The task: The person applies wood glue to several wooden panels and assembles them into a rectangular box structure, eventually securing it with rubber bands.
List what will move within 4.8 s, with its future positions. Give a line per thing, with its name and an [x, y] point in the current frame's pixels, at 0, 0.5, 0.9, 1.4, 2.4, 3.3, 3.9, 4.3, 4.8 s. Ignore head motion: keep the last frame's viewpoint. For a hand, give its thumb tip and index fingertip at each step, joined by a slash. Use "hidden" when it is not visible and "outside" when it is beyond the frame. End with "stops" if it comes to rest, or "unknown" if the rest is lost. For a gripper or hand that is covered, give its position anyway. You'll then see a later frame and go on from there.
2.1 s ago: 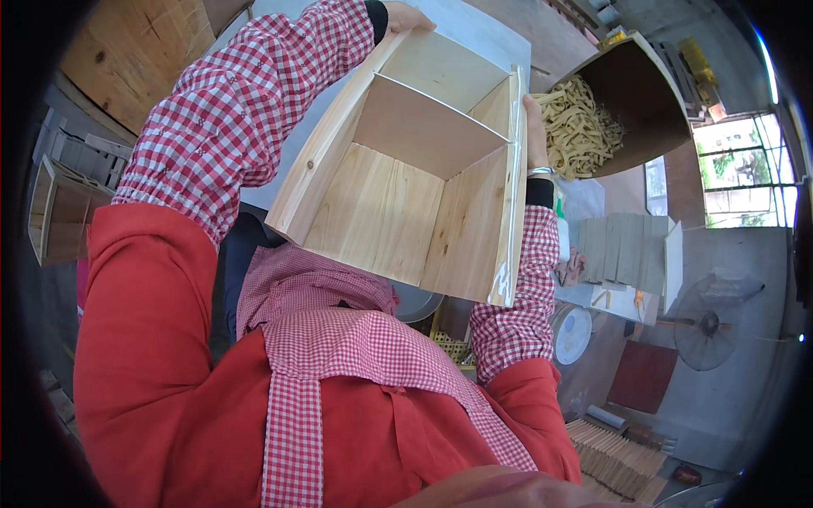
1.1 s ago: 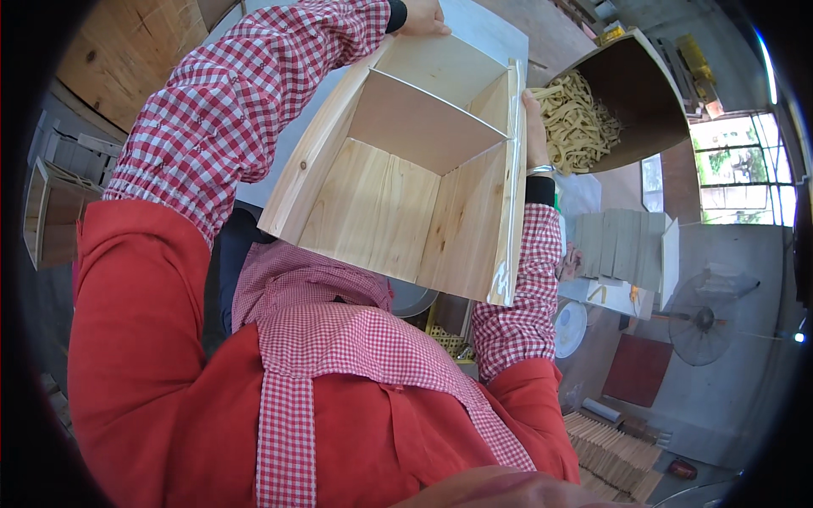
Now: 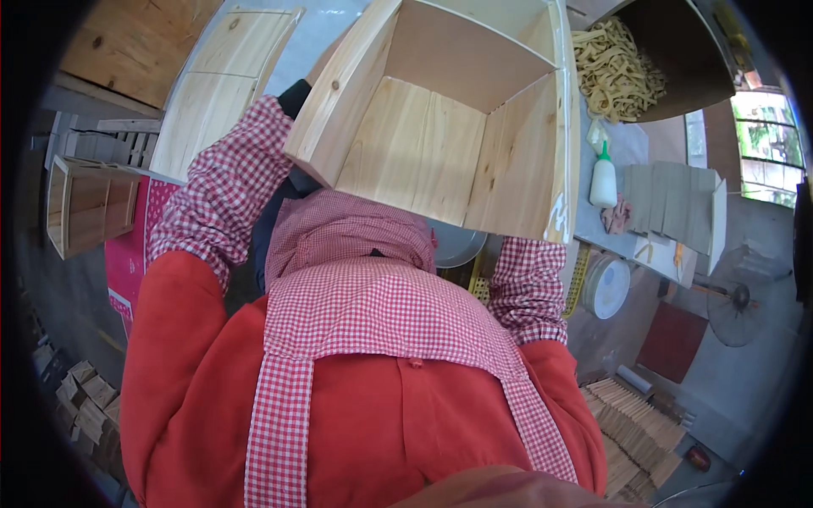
wooden box body: [438, 108] [442, 100] [441, 101] [442, 107] [434, 128] stops
framed wooden side panel: [222, 89] [222, 89] [222, 89] [222, 89] [222, 89] outside [649, 76] [586, 81] [475, 94]
left hand: outside/[417, 18] outside/[426, 6] [448, 22]/[457, 11] outside [204, 163]/[201, 157] [377, 41]/outside [141, 495]/[140, 496] unknown
right hand: [562, 86]/[524, 79] [570, 92]/[527, 80] [563, 89]/[524, 80] [546, 120]/[521, 107] [584, 186]/[574, 168] [497, 101]/outside [644, 202]/[654, 143] [608, 203]/[600, 137] [519, 175]/[485, 129]

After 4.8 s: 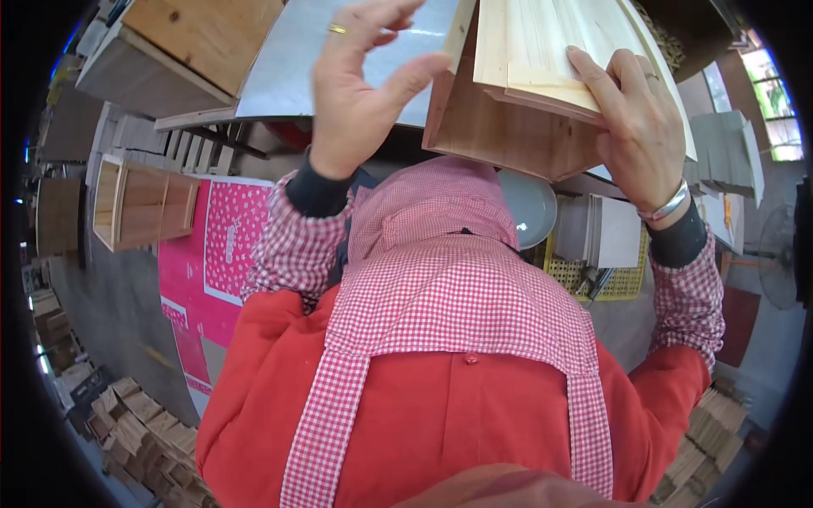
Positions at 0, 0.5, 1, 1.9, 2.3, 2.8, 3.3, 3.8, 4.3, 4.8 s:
wooden box body: [489, 121] [489, 121] [489, 121] [554, 135] [503, 52] [548, 115] stops
framed wooden side panel: [559, 44] [562, 32] [536, 34] [548, 43] [507, 36] [549, 26] stops
tan rubber band: hidden hidden hidden hidden hidden [626, 68] [560, 128] [572, 53] [600, 90] [564, 77]
left hand: [446, 62]/outside [468, 76]/[467, 25] [419, 60]/[423, 23] [377, 68]/[385, 34] [308, 94]/[314, 73] [336, 14]/outside [581, 136]/[620, 83] [379, 86]/[338, 65] [376, 162]/[394, 141] [399, 142]/[403, 136]
right hand: [614, 101]/[585, 58] [599, 82]/[568, 35] [557, 75]/[562, 59] [638, 152]/[651, 121] [593, 36]/[593, 35] [632, 57]/[630, 61] [586, 143]/[595, 125] [700, 164]/[699, 177] [580, 189]/[583, 188] [590, 151]/[600, 137]

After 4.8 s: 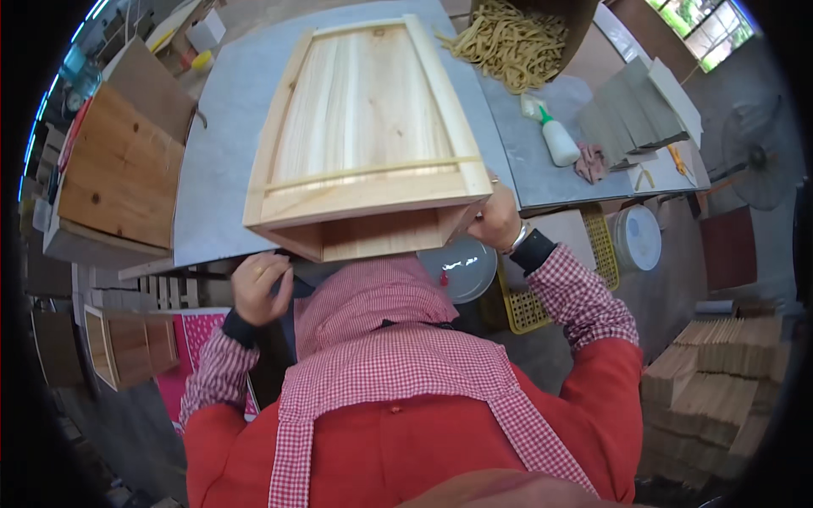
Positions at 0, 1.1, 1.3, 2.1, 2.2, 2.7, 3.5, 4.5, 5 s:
wooden box body: [371, 222] [371, 222] [369, 192] [363, 175] [360, 177] [361, 173] [386, 192] stops
framed wooden side panel: [366, 121] [366, 121] [365, 129] [365, 143] [363, 143] [366, 136] [327, 142] stops
tan rubber band: [371, 170] [342, 110] [323, 130] [359, 80] stops
tan rubber band: hidden hidden hidden hidden [440, 37] [443, 47] [352, 270] [278, 216] [380, 184]
left hand: [289, 269]/[287, 265] [435, 208]/[467, 166] [292, 226]/[264, 180] [264, 253]/[254, 212] [265, 259]/[254, 221] [263, 259]/[249, 219] [333, 311]/[333, 287] [304, 269]/[313, 248] [252, 116]/[260, 114]
right hand: [465, 201]/[464, 185] [477, 95]/[479, 101] [344, 126]/[341, 109] [450, 7]/[458, 14] [444, 33]/[447, 35] [454, 47]/[458, 44] [361, 303]/[360, 275] [478, 225]/[484, 226] [481, 78]/[476, 74]

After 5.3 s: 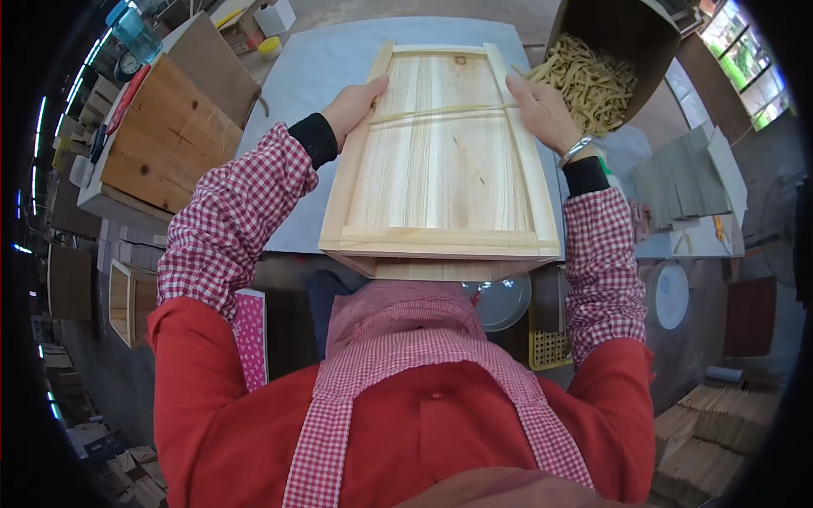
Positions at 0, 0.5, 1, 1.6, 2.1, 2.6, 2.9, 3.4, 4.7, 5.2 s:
wooden box body: [438, 190] [433, 159] [430, 82] [403, 100] [412, 110] [412, 110] [413, 99] [385, 144] [361, 72] [420, 86]
framed wooden side panel: [441, 152] [428, 156] [410, 135] [406, 142] [409, 151] [409, 151] [412, 143] [383, 171] [356, 155] [449, 167]
tan rubber band: [441, 112] [431, 114] [422, 160] [413, 170] [408, 178] [408, 178] [421, 176] [380, 200] hidden hidden
tan rubber band: [438, 237] [430, 266] [414, 209] [416, 218] [415, 218] [415, 218] [410, 229] [372, 252] hidden hidden
pink rag: [640, 220] [640, 220] [640, 220] [640, 220] [642, 225] [278, 132] [321, 104] [535, 228] hidden [627, 178]
left hand: [389, 80]/[394, 104] [385, 58]/[362, 82] [356, 101]/[350, 99] [315, 123]/[319, 125] [376, 253]/[367, 228] [267, 163]/[248, 122] [331, 129]/[298, 100] [405, 281]/[450, 262] [313, 103]/[322, 111] outside
right hand: [511, 79]/[513, 103] [494, 66]/[511, 68] [486, 108]/[523, 67] [528, 142]/[539, 110] [644, 215]/[648, 205] [537, 117]/[564, 68] [518, 100]/[542, 53] [507, 241]/[509, 222] [326, 90]/[303, 60] [556, 77]/[545, 94]

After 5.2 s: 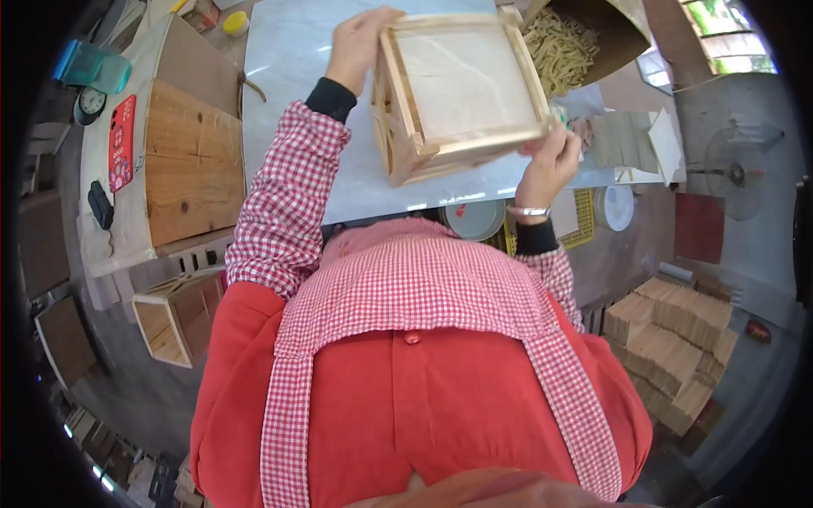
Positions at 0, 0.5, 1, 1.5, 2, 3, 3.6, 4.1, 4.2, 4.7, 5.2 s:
wooden box body: [451, 99] [405, 100] [412, 97] [393, 80] [402, 99] [366, 116] [365, 114] [367, 102] [370, 100] [401, 94] [401, 94]
tan rubber band: hidden hidden hidden hidden hidden hidden hidden [577, 32] [575, 26] [409, 73] [394, 53]
left hand: [384, 13]/[399, 15] [298, 86]/[311, 78] [345, 12]/[366, 22] [294, 35]/[314, 29] [289, 90]/[311, 91] [296, 16]/[322, 31] [297, 17]/[323, 33] [305, 13]/[317, 13] [309, 6]/outside [376, 85]/[373, 86] [302, 83]/[288, 77]
right hand: [557, 126]/[547, 129] [482, 13]/[482, 30] [486, 20]/[491, 37] [526, 57]/[512, 51] [481, 19]/[481, 31] [535, 69]/[545, 74] [529, 72]/[538, 74] [581, 24]/[583, 31] [581, 12]/[583, 16] [457, 80]/[462, 67] [508, 76]/[526, 73]

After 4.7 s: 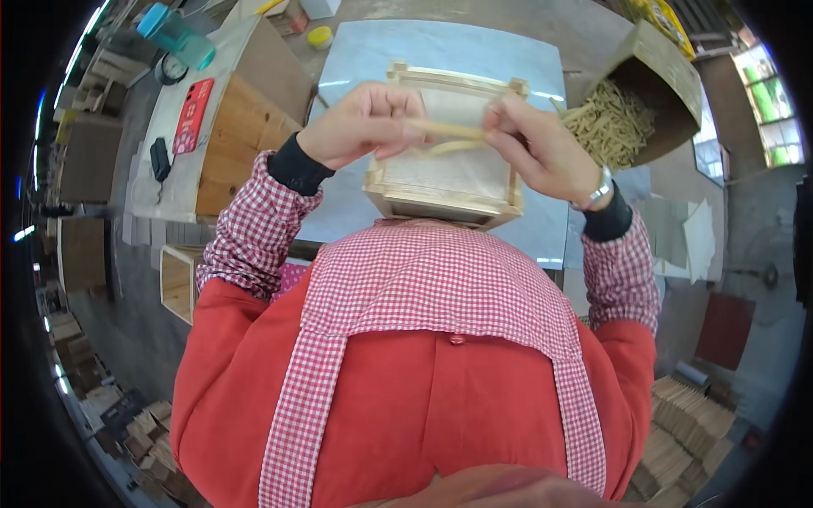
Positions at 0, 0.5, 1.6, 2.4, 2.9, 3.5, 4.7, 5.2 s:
wooden box body: [447, 155] [447, 155] [426, 163] [461, 151] [472, 148] [477, 146] [487, 156] [479, 133]
tan rubber band: [447, 133] [447, 108] [515, 135] [499, 225] hidden hidden hidden hidden
left hand: [414, 139]/[413, 139] [361, 116]/[350, 108] [452, 215]/[454, 184] [503, 199]/[504, 175] [508, 204]/[514, 179] [426, 200]/[426, 165] [507, 129]/[515, 104] [445, 52]/[461, 63]
right hand: [490, 147]/[497, 135] [550, 149]/[568, 149] [498, 211]/[513, 198] [520, 232]/[519, 220] [515, 216]/[539, 186] [505, 172]/[517, 173] [503, 181]/[498, 196] [541, 147]/[552, 134]

